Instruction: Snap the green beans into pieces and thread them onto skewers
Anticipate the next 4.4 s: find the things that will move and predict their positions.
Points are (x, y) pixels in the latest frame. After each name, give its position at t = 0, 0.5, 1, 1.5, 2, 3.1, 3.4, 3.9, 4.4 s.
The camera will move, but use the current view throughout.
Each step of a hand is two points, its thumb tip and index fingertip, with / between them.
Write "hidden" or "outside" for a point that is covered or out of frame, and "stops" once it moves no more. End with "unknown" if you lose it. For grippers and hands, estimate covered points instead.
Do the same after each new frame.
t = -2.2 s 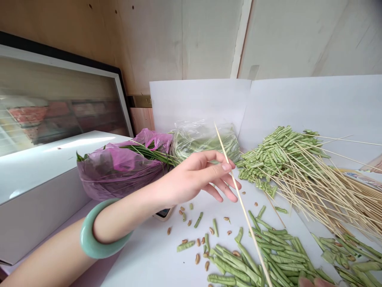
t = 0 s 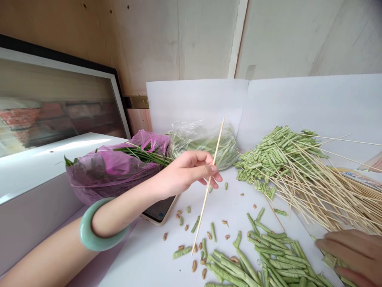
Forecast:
bamboo skewer: (208, 186) (201, 195) (194, 191) (205, 184) (208, 190) (211, 191) (215, 198) (210, 193) (193, 163)
pale green bean piece: hidden hidden hidden (271, 182) (271, 188) (271, 194) (263, 202) (246, 194) (217, 160)
left hand: (221, 167)/(211, 173) (220, 171)/(211, 178) (215, 178)/(215, 184) (208, 185)/(211, 196) (210, 191)/(213, 202) (218, 192)/(215, 205) (225, 201)/(217, 212) (224, 194)/(217, 207) (204, 164)/(198, 174)

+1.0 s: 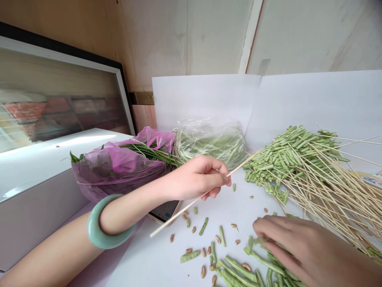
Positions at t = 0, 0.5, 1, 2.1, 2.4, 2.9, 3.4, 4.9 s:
bamboo skewer: (206, 193) (218, 186) (220, 192) (223, 193) (228, 201) (222, 196) (203, 163) (214, 187)
pale green bean piece: hidden (292, 186) (294, 193) (293, 201) (283, 208) (262, 198) (229, 160) (242, 189)
left hand: (229, 180)/(229, 187) (221, 188)/(225, 199) (224, 194)/(226, 205) (231, 195)/(229, 209) (240, 205)/(231, 217) (238, 198)/(229, 211) (215, 164)/(208, 174) (223, 187)/(221, 198)

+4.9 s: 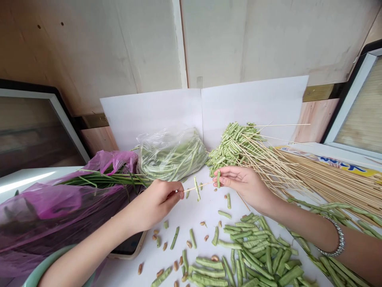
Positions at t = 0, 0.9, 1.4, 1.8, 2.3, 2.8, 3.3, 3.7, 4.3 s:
short green bean piece: (218, 179) (219, 179) (220, 177) (221, 177) (220, 181) (219, 184) (220, 186) (220, 186) (220, 189)
left hand: (181, 192)/(181, 204) (182, 194)/(182, 206) (181, 193)/(181, 205) (185, 194)/(180, 208) (185, 194)/(181, 207) (182, 196)/(180, 209) (177, 197)/(182, 207) (175, 196)/(181, 203) (175, 197)/(186, 192)
right hand: (217, 178)/(215, 175) (219, 177)/(214, 174) (219, 176)/(214, 171) (219, 176)/(214, 172) (219, 179)/(213, 173) (218, 182)/(213, 175) (217, 182)/(214, 176) (218, 182)/(214, 177) (218, 187)/(215, 187)

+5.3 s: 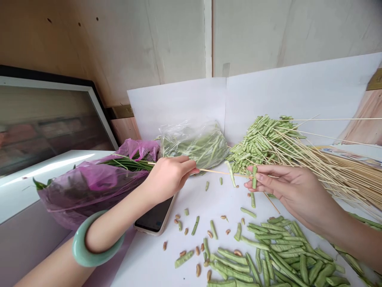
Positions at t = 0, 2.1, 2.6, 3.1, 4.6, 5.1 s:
bamboo skewer: (200, 169) (188, 149) hidden hidden (199, 164) (202, 165)
pale green bean piece: (230, 173) (221, 145) hidden hidden (236, 160) (235, 163)
short green bean piece: (254, 176) (228, 142) hidden hidden (241, 158) (239, 161)
left hand: (192, 165)/(190, 175) (181, 152)/(176, 159) unknown
right hand: (254, 173)/(251, 168) outside/(310, 90) unknown

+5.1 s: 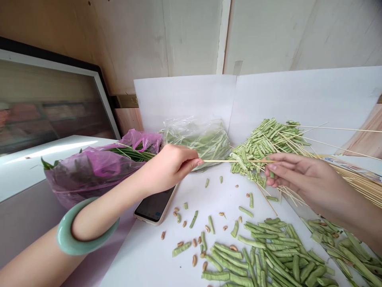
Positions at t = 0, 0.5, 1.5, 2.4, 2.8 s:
bamboo skewer: (208, 161) (213, 169) (213, 163) (212, 164) (210, 165)
pale green bean piece: (242, 162) (244, 172) (241, 164) (241, 164) (239, 166)
short green bean piece: (247, 160) (249, 170) (247, 161) (246, 164) (244, 168)
green bean piece: hidden (264, 174) (282, 164) (281, 165) (274, 169)
left hand: (201, 160)/(186, 170) (207, 168)/(194, 179) (203, 162)/(193, 174) (203, 164)/(196, 174) (203, 166)/(196, 175)

